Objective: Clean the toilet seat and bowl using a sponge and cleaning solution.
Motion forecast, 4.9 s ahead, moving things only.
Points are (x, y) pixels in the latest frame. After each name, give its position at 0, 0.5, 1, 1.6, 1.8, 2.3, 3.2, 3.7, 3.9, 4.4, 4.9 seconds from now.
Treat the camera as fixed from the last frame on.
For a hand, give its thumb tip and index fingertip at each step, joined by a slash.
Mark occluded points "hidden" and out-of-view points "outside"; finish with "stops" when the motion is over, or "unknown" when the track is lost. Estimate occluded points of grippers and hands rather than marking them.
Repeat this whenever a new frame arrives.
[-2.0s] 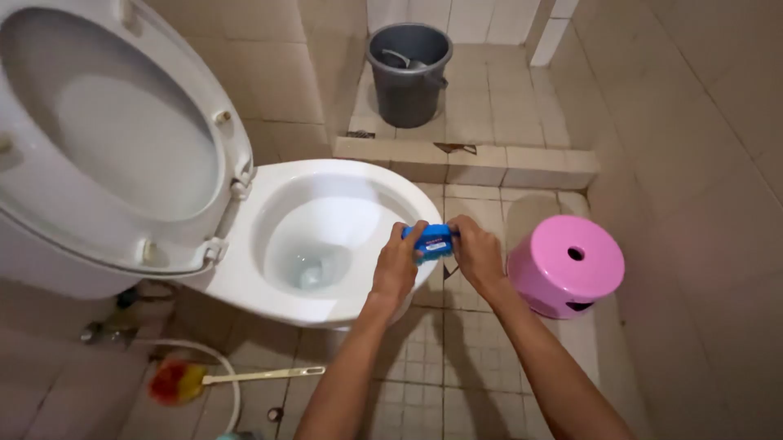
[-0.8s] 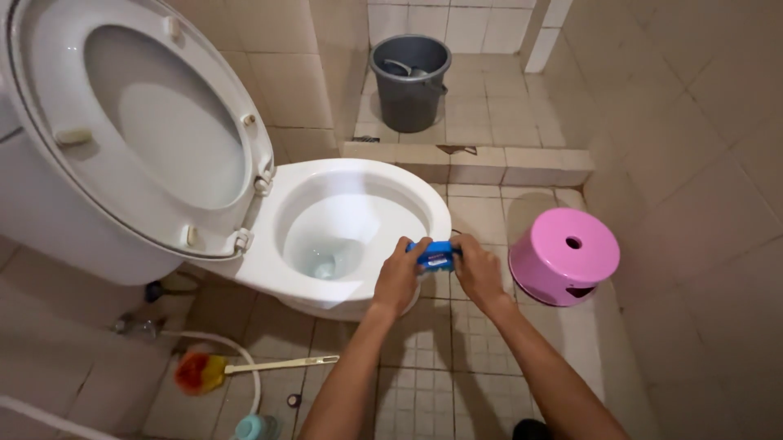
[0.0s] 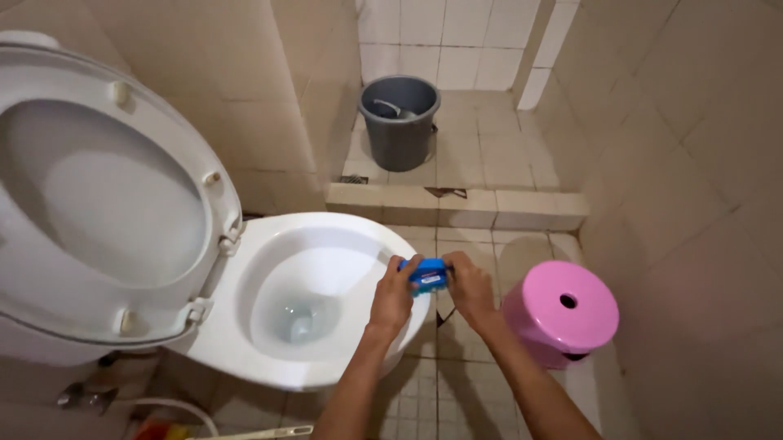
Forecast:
blue scrub brush: (427, 274) (423, 273) (403, 322) (400, 315) (407, 299) (415, 288) (314, 369) (299, 373) (327, 363) (353, 364) (235, 373)
left hand: (402, 291)/(420, 258) (408, 287)/(414, 255) (386, 335)/(394, 303) (385, 329)/(393, 297) (388, 314)/(399, 282) (393, 309)/(408, 273) (293, 386)/(302, 351) (285, 389)/(286, 356) (314, 359)/(317, 353) (334, 382)/(342, 349) (222, 392)/(219, 358)
right hand: (447, 268)/(445, 260) (444, 264)/(441, 256) (425, 313)/(423, 304) (422, 306)/(421, 297) (427, 289)/(425, 283) (435, 280)/(433, 269) (339, 356)/(335, 347) (323, 362)/(320, 354) (347, 354)/(343, 343) (376, 351)/(375, 346) (257, 360)/(250, 351)

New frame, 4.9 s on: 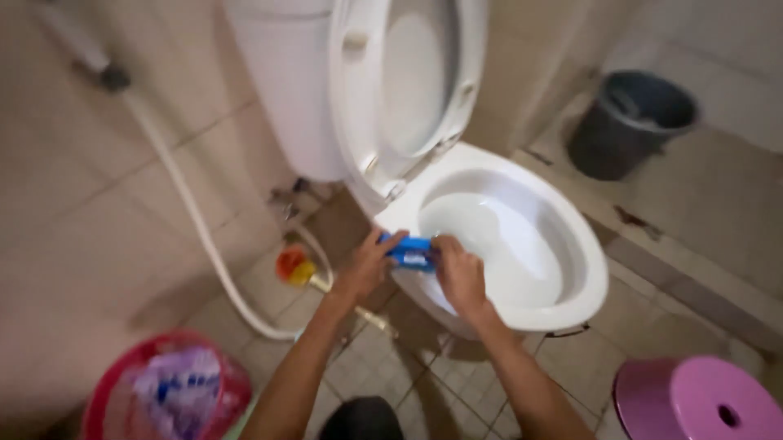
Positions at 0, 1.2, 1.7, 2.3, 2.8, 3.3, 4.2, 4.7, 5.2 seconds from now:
blue scrub brush: (411, 253) (403, 234) (405, 230) (408, 235) (409, 236) (405, 224) (409, 235) (404, 228) (403, 231)
left hand: (390, 260)/(406, 234) (396, 253)/(390, 220) (402, 249)/(397, 220) (406, 254)/(400, 224) (404, 255)/(400, 224) (402, 244)/(397, 216) (406, 256)/(402, 222) (402, 248)/(396, 219) (400, 250)/(394, 219)
right hand: (435, 254)/(434, 244) (428, 223)/(410, 214) (430, 217)/(413, 209) (434, 225)/(414, 214) (432, 221)/(417, 213) (428, 212)/(411, 202) (431, 223)/(415, 214) (425, 216)/(411, 206) (426, 218)/(410, 209)

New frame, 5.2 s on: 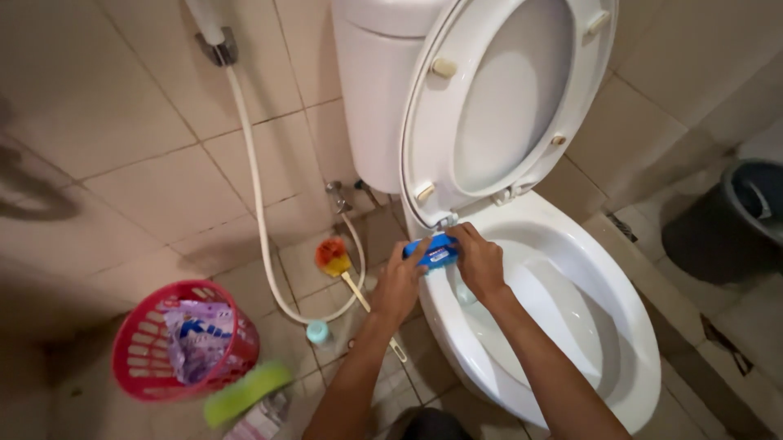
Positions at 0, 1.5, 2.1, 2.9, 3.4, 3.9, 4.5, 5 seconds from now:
blue scrub brush: (434, 252) (438, 270) (491, 333) (559, 387) (521, 362) (610, 417) (517, 363) (548, 380)
left hand: (424, 269)/(429, 237) (421, 286)/(435, 253) (471, 344)/(492, 319) (530, 391)/(564, 375) (499, 368)/(527, 346) (580, 420)/(618, 404) (492, 366)/(521, 347) (525, 386)/(557, 366)
right hand: (462, 246)/(448, 233) (469, 273)/(452, 251) (525, 340)/(514, 317) (592, 406)/(590, 379) (550, 370)/(549, 351) (645, 438)/(646, 413) (547, 377)/(547, 357) (581, 395)/(578, 374)

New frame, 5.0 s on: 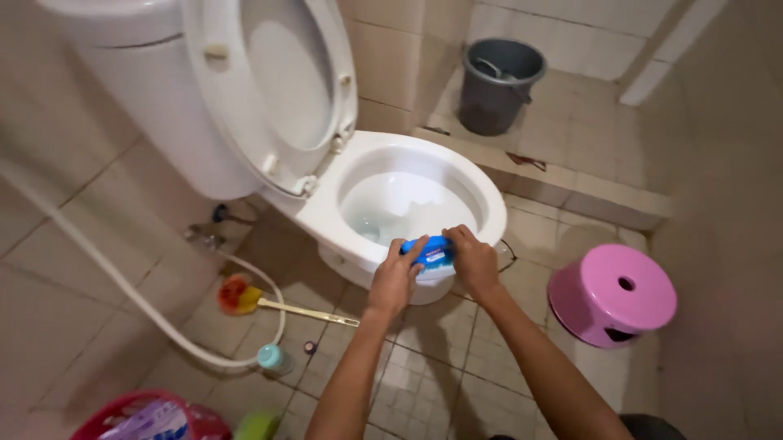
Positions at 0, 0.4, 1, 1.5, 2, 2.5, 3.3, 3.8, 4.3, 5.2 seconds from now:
blue scrub brush: (431, 252) (466, 244) (392, 256) (422, 251) (469, 243) (389, 255) (439, 252) (440, 253) (377, 263) (449, 256)
left hand: (420, 266)/(427, 237) (454, 261)/(463, 231) (379, 270)/(386, 242) (411, 267)/(416, 236) (456, 261)/(465, 230) (374, 270)/(382, 240) (428, 268)/(434, 238) (425, 266)/(435, 238) (364, 280)/(368, 249) (435, 271)/(445, 241)
right hand: (456, 245)/(445, 234) (488, 241)/(479, 226) (416, 252)/(403, 237) (443, 244)/(435, 232) (492, 241)/(481, 226) (413, 248)/(401, 234) (462, 247)/(451, 235) (464, 250)/(454, 235) (401, 258)/(389, 243) (474, 253)/(462, 236)

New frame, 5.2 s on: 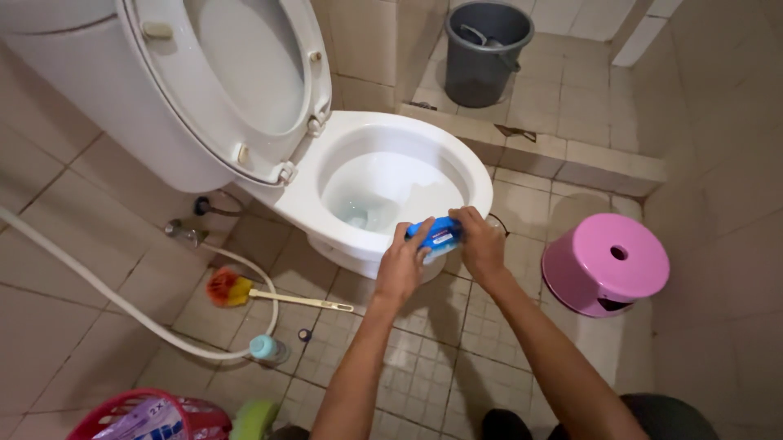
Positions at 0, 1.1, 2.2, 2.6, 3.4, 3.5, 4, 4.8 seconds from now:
blue scrub brush: (438, 235) (445, 223) (487, 166) (479, 153) (470, 148) (471, 150) (458, 142) (468, 147)
left hand: (424, 251)/(433, 220) (435, 238)/(440, 207) (478, 182)/(481, 151) (471, 169)/(475, 139) (463, 162)/(465, 133) (465, 163)/(467, 135) (454, 158)/(453, 129) (463, 163)/(463, 132)
right hand: (464, 231)/(451, 213) (466, 215)/(458, 204) (504, 160)/(495, 149) (499, 151)/(489, 137) (491, 146)/(478, 133) (490, 147)/(479, 137) (479, 138)/(466, 125) (486, 146)/(474, 132)

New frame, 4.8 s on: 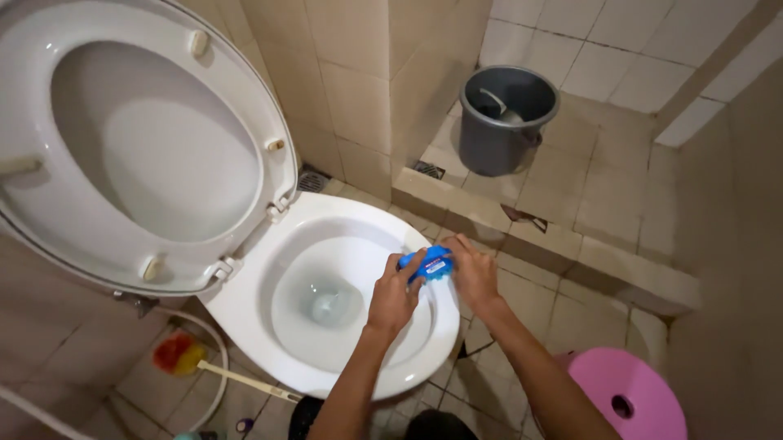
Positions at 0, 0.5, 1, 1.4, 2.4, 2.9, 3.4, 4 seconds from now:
blue scrub brush: (431, 263) (437, 267) (404, 231) (402, 231) (336, 208) (296, 221) (311, 207) (298, 213)
left hand: (421, 282)/(425, 249) (426, 284)/(432, 250) (397, 247)/(397, 217) (393, 249)/(395, 218) (331, 233)/(326, 203) (292, 249)/(285, 215) (303, 238)/(299, 201) (292, 241)/(286, 210)
right hand: (455, 262)/(443, 246) (462, 263)/(449, 251) (428, 227)/(416, 213) (426, 226)/(414, 213) (359, 199)/(340, 190) (314, 209)/(298, 200) (332, 197)/(315, 187) (317, 202)/(299, 193)

